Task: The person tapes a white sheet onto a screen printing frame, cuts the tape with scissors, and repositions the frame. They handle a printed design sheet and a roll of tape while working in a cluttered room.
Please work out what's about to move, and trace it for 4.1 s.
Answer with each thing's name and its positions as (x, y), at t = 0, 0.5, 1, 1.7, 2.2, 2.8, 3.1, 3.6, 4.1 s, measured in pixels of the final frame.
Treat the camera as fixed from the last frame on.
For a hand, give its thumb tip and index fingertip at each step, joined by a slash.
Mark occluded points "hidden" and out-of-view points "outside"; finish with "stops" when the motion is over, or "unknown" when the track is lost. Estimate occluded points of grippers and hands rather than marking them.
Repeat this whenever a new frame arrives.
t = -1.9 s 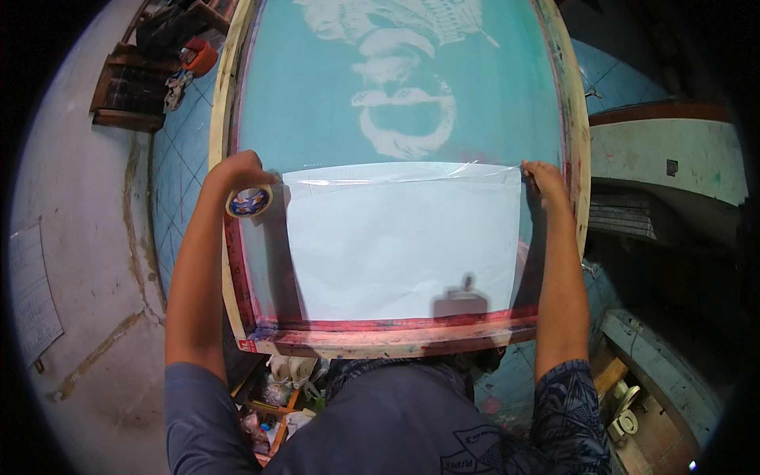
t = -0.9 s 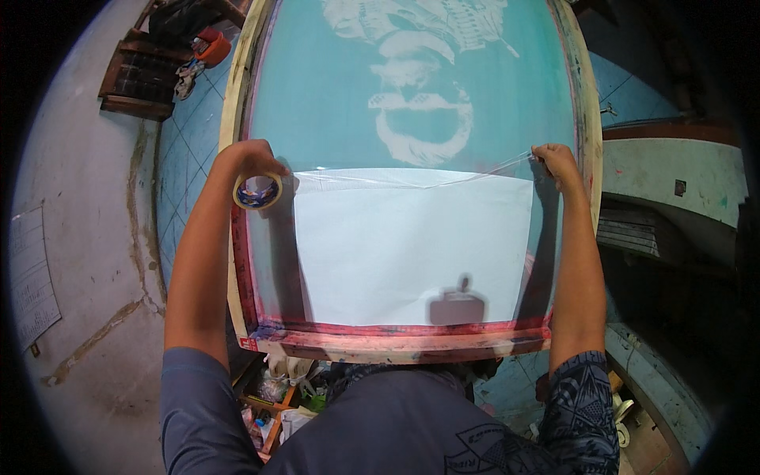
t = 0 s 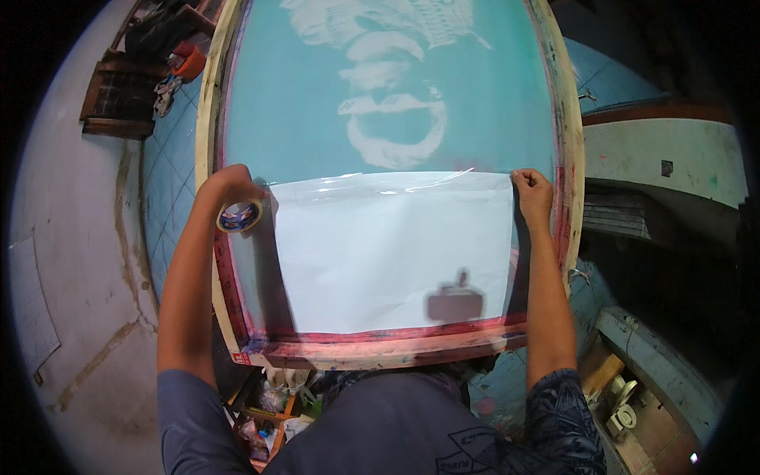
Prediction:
roll of clear tape with blue core: (239, 215) (240, 216) (242, 215) (248, 214) (259, 212) (239, 201) (240, 203) (241, 205) hidden
left hand: (260, 197)/(240, 193) (260, 198)/(240, 194) (265, 197)/(243, 190) (267, 192)/(251, 188) (274, 192)/(255, 186) (255, 196)/(239, 191) (255, 195)/(249, 190) (246, 206)/(233, 201) (239, 204)/(224, 201)
right hand: (516, 173)/(518, 174) (511, 175)/(517, 180) (486, 192)/(512, 170) (330, 209)/(370, 166) (280, 219)/(301, 174) (278, 222)/(302, 171) (272, 219)/(296, 170) (266, 223)/(282, 173) (263, 225)/(279, 173)

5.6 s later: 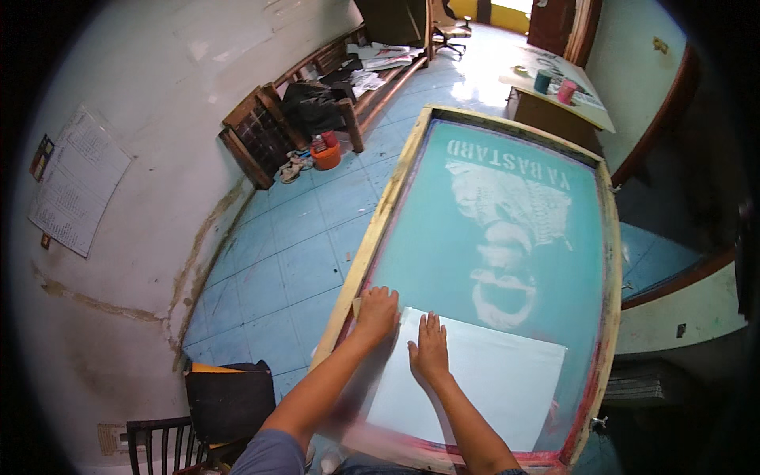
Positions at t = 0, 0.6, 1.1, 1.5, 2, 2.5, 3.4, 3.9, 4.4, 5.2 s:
roll of clear tape with blue core: (360, 308) (388, 299) stops
left hand: (395, 315)/(392, 300) (349, 433)/(325, 413) outside outside (213, 398)/(212, 388) (206, 378)/(207, 376) (296, 165)/(300, 163) (305, 161)/(303, 165) (428, 58)/(430, 56) (551, 93)/(561, 96)
right hand: (411, 345)/(425, 318) (442, 384)/(446, 355) (403, 380)/(403, 349) (313, 463)/(298, 439) (287, 427)/(286, 408) (278, 352)/(285, 339) (344, 170)/(352, 168) (401, 99)/(406, 96) (430, 77)/(436, 79) (465, 74)/(469, 79)

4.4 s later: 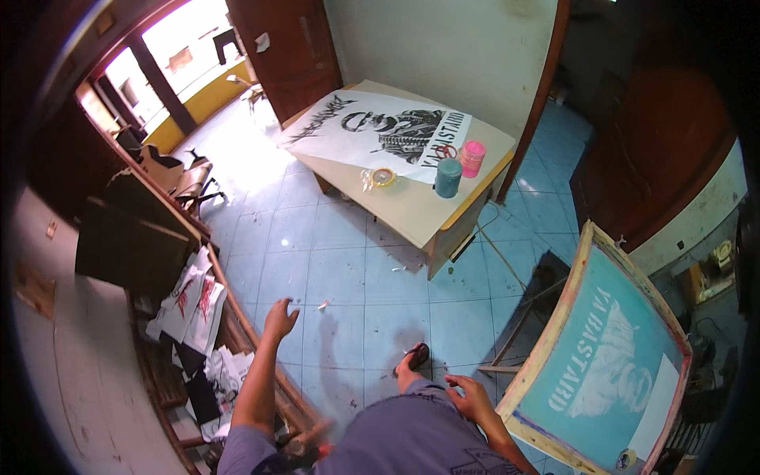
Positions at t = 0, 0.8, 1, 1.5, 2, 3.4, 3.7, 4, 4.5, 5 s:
red-handled scissors: (446, 152) (446, 152) (454, 162) (440, 158) (417, 146) outside outside outside (637, 472) (633, 461)
left hand: (299, 310)/(291, 300) (431, 165)/(444, 157) (441, 174)/(453, 172) (431, 166)/(437, 165) (406, 140)/(409, 143) outside outside/(617, 466) (620, 462)/(609, 454) (615, 464)/(617, 445) (614, 463)/(613, 451)
right hand: (448, 390)/(446, 377) (429, 310)/(436, 309) (400, 317)/(408, 320) (398, 317)/(408, 320) (404, 375)/(414, 376) outside outside outside outside (632, 462)/(620, 470)

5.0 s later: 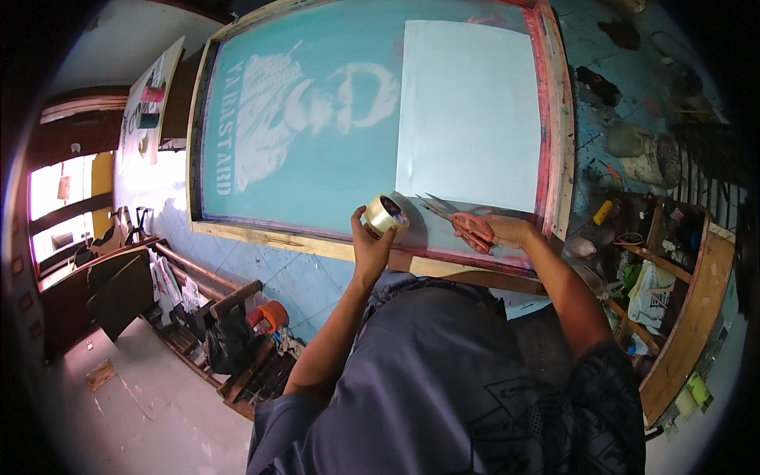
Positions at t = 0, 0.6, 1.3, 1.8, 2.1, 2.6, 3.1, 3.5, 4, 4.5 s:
roll of clear tape with blue core: (385, 216) (385, 224) (384, 229) (386, 234) (384, 233) (374, 241) (319, 290) (316, 303) (284, 301) (268, 290)
red-handled scissors: (457, 220) (448, 221) (446, 224) (439, 226) (428, 222) (425, 233) (464, 156) stops
left hand: (393, 229)/(368, 207) (390, 239)/(363, 224) (392, 240)/(363, 228) (396, 250)/(369, 225) (393, 250)/(366, 225) (382, 257)/(353, 233) (328, 303)/(295, 290) (328, 315)/(299, 303) (296, 310)/(271, 297) (278, 299)/(258, 285)
right hand: (465, 222)/(461, 240) (456, 218)/(453, 236) (454, 217)/(451, 238) (447, 217)/(442, 240) (435, 218)/(433, 236) (435, 238)/(434, 243) (468, 180)/(477, 151) (434, 199)/(437, 165) (403, 232)/(394, 198) (418, 224)/(408, 195)

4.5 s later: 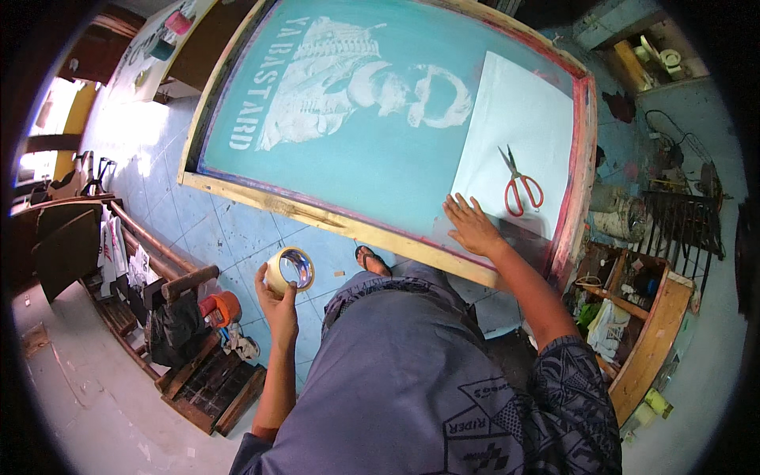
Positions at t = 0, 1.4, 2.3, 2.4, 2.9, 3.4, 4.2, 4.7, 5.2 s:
roll of clear tape with blue core: (290, 271) (334, 310) (228, 345) (218, 332) (174, 313) (119, 219) (112, 171) (115, 128) (114, 105)
red-handled scissors: (518, 179) (518, 165) (221, 301) (214, 283) (147, 209) (99, 209) (109, 170) (113, 125) (109, 106)
teal ink container: (161, 50) (161, 50) (161, 50) (161, 50) (161, 50) (161, 50) (161, 51) (121, 77) (107, 128)
left hand: (294, 285)/(267, 265) (347, 316)/(316, 307) (240, 343)/(219, 334) (231, 334)/(212, 323) (180, 312)/(173, 304) (113, 216)/(121, 213) (109, 171)/(112, 168) (113, 126)/(117, 124) (111, 108)/(116, 105)
right hand: (450, 233)/(447, 203) (504, 186)/(522, 162) (228, 302)/(229, 284) (219, 283)/(222, 267) (148, 215)/(157, 203) (108, 220)/(105, 199) (156, 60)/(167, 36) (119, 84)/(123, 62) (108, 87)/(112, 76)

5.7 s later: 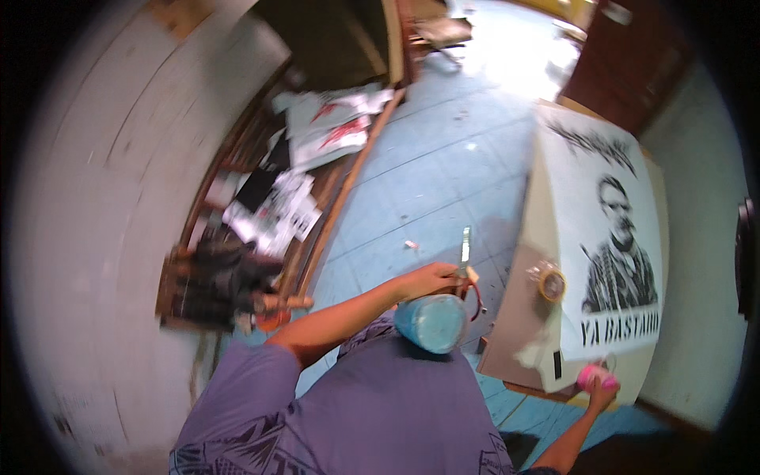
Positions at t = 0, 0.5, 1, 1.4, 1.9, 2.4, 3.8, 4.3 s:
roll of clear tape with blue core: (465, 280) (339, 276) (240, 315) (258, 352) (252, 336) (270, 336) (284, 302) (263, 257)
red-handled scissors: (468, 271) (335, 272) (239, 321) (258, 362) (252, 341) (267, 341) (280, 298) (291, 236)
teal ink container: (430, 323) (350, 322) (259, 349) (260, 373) (237, 338) (244, 334) (277, 233) (277, 233)
pink ink container: (597, 380) (530, 282) (300, 251) (280, 241) (278, 250) (267, 248) stops
left hand: (464, 287)/(471, 287) (335, 283)/(345, 278) (236, 321)/(245, 319) (250, 363)/(263, 359) (241, 344)/(260, 340) (263, 344)/(272, 340) (277, 297)/(284, 297) (273, 253)/(269, 248)
right hand: (597, 378)/(618, 381) (533, 294)/(564, 268) (306, 263)/(300, 232) (289, 251)/(274, 234) (291, 257)/(273, 242) (238, 317)/(222, 313) (289, 251)/(290, 235) (291, 239)/(294, 235)

